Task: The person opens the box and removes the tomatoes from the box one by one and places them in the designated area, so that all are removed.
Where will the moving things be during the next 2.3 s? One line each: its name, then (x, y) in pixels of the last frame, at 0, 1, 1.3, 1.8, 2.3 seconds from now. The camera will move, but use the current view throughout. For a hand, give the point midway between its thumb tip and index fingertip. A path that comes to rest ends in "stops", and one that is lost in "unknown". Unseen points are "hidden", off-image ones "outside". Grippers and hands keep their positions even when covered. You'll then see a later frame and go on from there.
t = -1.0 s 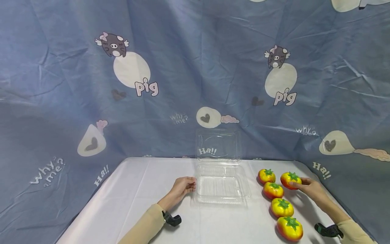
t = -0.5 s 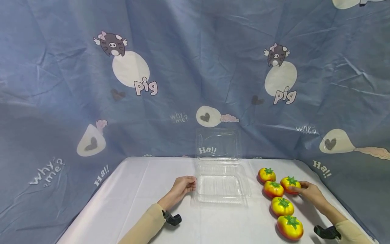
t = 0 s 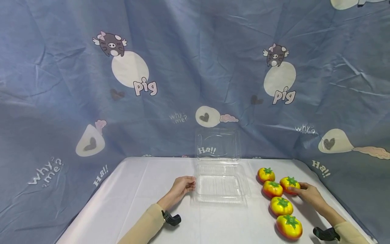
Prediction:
right hand: (290, 186) (295, 183) (299, 172) (283, 166) (256, 181)

